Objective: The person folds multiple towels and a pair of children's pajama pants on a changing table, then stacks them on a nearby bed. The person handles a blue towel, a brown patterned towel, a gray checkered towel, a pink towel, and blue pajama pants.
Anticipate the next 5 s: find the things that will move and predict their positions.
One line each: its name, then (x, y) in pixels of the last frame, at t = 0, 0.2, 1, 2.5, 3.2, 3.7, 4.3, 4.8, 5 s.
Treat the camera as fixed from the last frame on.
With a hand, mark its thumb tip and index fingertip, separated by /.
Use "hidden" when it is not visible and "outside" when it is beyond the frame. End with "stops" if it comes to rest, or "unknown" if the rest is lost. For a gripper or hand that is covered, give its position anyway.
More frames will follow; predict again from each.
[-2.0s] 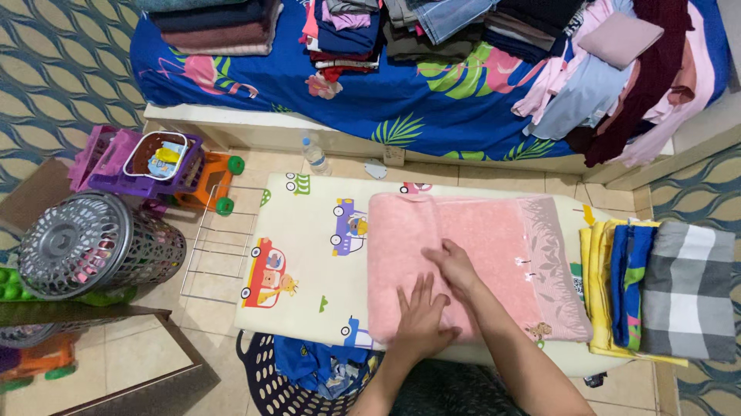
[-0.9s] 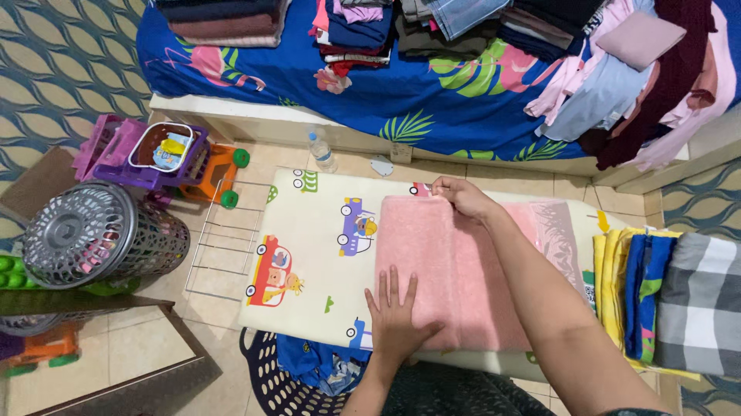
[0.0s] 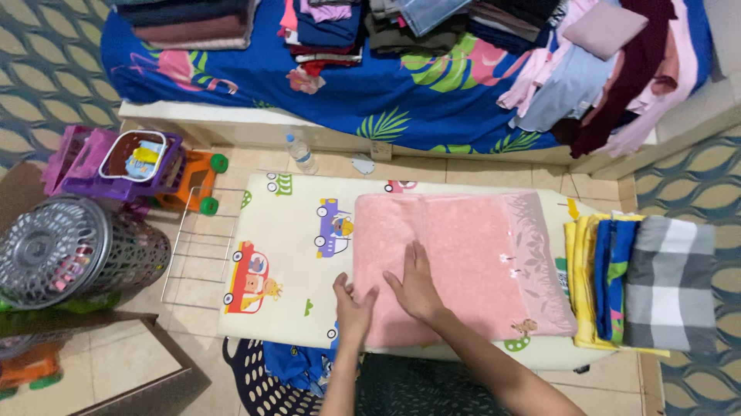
pink towel: (461, 268) (470, 268) (544, 253) (269, 248) (170, 261) (171, 264) (161, 271) stops
left hand: (376, 289)/(342, 272) (390, 286)/(368, 263) (499, 270)/(489, 258) (260, 306)/(284, 292) (182, 296)/(169, 315) (185, 313)/(181, 325) outside outside outside
right hand: (385, 273)/(410, 244) (399, 265)/(416, 241) (554, 264)/(559, 249) (283, 249)/(292, 216) (256, 260)/(259, 253) (300, 272)/(296, 266) (302, 317)/(301, 313) (312, 411)/(309, 406) (323, 390)/(323, 386)

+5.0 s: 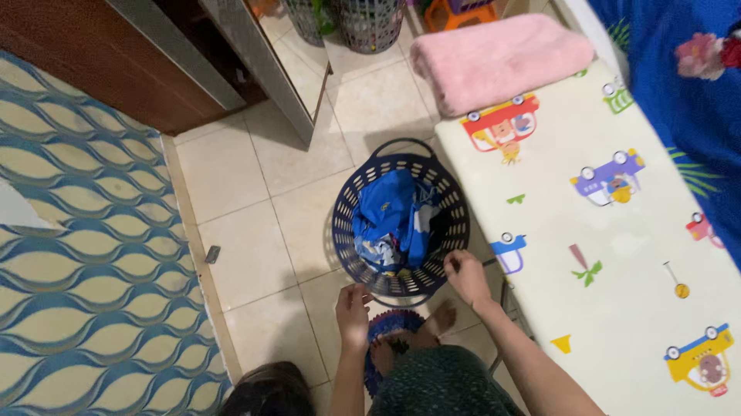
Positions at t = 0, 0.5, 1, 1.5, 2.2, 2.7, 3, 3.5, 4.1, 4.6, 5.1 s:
blue cartoon-print pajama pants: (386, 214) (386, 214) (385, 213) (341, 220) outside (194, 401) (201, 346) (523, 240) outside (586, 274) (574, 271)
left hand: (357, 289)/(362, 290) (349, 278)/(355, 284) (349, 268)/(353, 273) (334, 212)/(332, 222) outside outside outside (260, 219)/(255, 209) (570, 80)/(585, 69) (531, 164)/(515, 173) (546, 163)/(542, 171)
right hand: (448, 263)/(448, 261) (434, 200)/(432, 197) (416, 185)/(413, 187) (327, 288)/(320, 284) (235, 340)/(234, 329) outside (381, 366)/(355, 347) outside outside outside outside

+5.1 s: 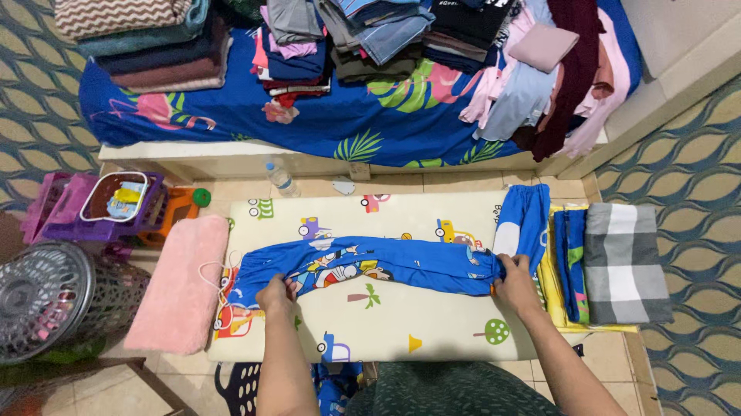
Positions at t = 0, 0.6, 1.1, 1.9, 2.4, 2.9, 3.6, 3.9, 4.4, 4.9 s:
blue cartoon-print pajama pants: (388, 263) (378, 244) (359, 271) (368, 273) (368, 272) (380, 268) (369, 201) (340, 193) (352, 258) (329, 257)
left hand: (281, 272)/(285, 278) (223, 284)/(225, 293) (225, 256)/(222, 249) (229, 273)/(230, 275) (325, 239)/(330, 224) (400, 248)/(407, 232) (172, 212)/(171, 199) (125, 257)/(124, 255) (195, 301)/(188, 307) (148, 286)/(162, 271)
right hand: (498, 278)/(500, 257) (516, 212)/(519, 219) (483, 239)/(487, 239) (503, 261)/(492, 248) (486, 259)/(484, 252) (501, 236)/(495, 224) (565, 174)/(559, 159) (563, 188)/(558, 172) (513, 266)/(522, 263) (486, 213)/(484, 207)

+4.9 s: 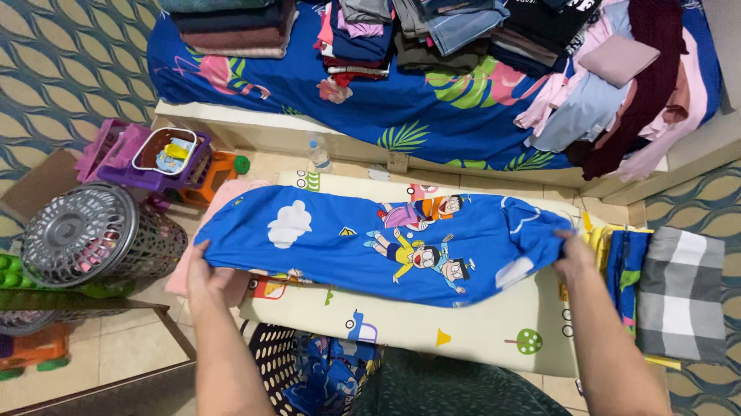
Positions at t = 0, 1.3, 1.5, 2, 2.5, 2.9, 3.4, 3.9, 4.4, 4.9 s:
blue cartoon-print pajama pants: (382, 240) (435, 265) (441, 265) (444, 259) (469, 251) (458, 255) (433, 169) (418, 269) stops
left hand: (206, 238)/(219, 226) (493, 311)/(505, 294) (477, 316)/(479, 297) (400, 282)/(397, 273) (385, 278)/(376, 266) (390, 297)/(387, 297) (287, 200)/(287, 194) (346, 332)/(339, 331) (344, 347)/(356, 322) (327, 319)/(331, 317)
right hand: (549, 223)/(546, 217) (552, 257)/(519, 258) (512, 253)/(506, 254) (466, 260)/(481, 256) (566, 229)/(587, 229) (555, 258)/(552, 267) (581, 132)/(577, 117) (513, 252)/(513, 252) (519, 281)/(504, 259) (518, 263)/(514, 258)

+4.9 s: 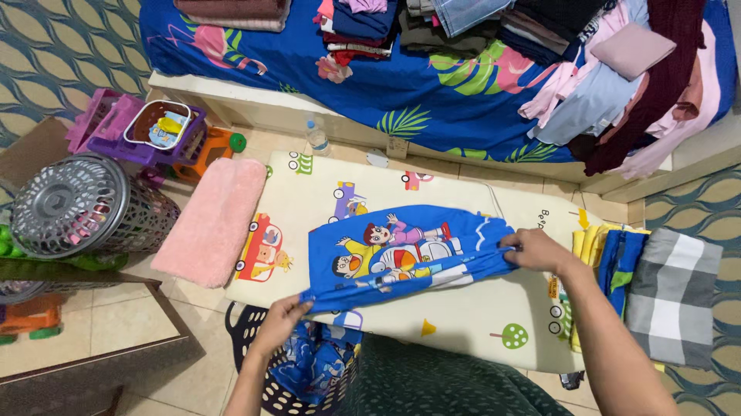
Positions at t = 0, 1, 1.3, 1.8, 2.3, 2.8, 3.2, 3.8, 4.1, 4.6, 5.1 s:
blue cartoon-print pajama pants: (405, 254) (396, 232) (405, 236) (396, 236) (408, 242) (399, 267) (399, 273) (403, 272) (402, 270) (398, 268) (416, 262)
left hand: (312, 304)/(317, 302) (314, 237)/(303, 237) (382, 250)/(372, 223) (329, 243)/(308, 227) (322, 240)/(324, 231) (291, 298)/(310, 291) (346, 270)/(340, 257) (453, 302)/(458, 273) (402, 283)/(397, 269) (313, 292)/(297, 297) (368, 265)/(359, 254)
right hand: (508, 255)/(504, 251) (481, 199)/(504, 187) (377, 253)/(380, 223) (465, 223)/(469, 198) (489, 237)/(489, 231) (503, 280)/(508, 260) (520, 244)/(561, 257) (597, 186)/(587, 190) (462, 226)/(457, 233) (382, 266)/(387, 261) (422, 243)/(417, 233)

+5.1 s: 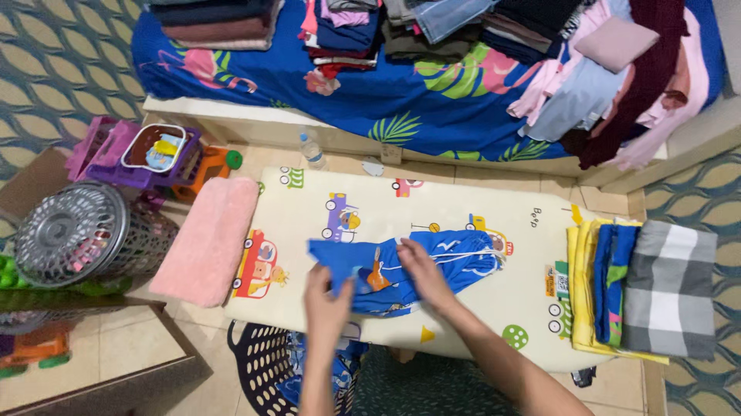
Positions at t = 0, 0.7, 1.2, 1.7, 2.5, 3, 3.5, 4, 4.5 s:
blue cartoon-print pajama pants: (399, 272) (448, 254) (439, 257) (441, 260) (687, 295) (693, 276) (706, 282) (697, 280) (707, 280)
left hand: (350, 279)/(341, 268) (439, 265)/(437, 241) (424, 266)/(414, 240) (410, 267)/(407, 257) (668, 269)/(654, 250) (681, 246)/(649, 242) (700, 266)/(646, 257) (683, 257)/(653, 269) (668, 294)/(672, 259)
right hand: (404, 252)/(401, 242) (488, 247)/(496, 225) (454, 250)/(466, 224) (474, 244)/(478, 235) outside/(734, 245) (731, 242)/(738, 246) outside (735, 258)/(733, 268) (668, 259)/(681, 227)

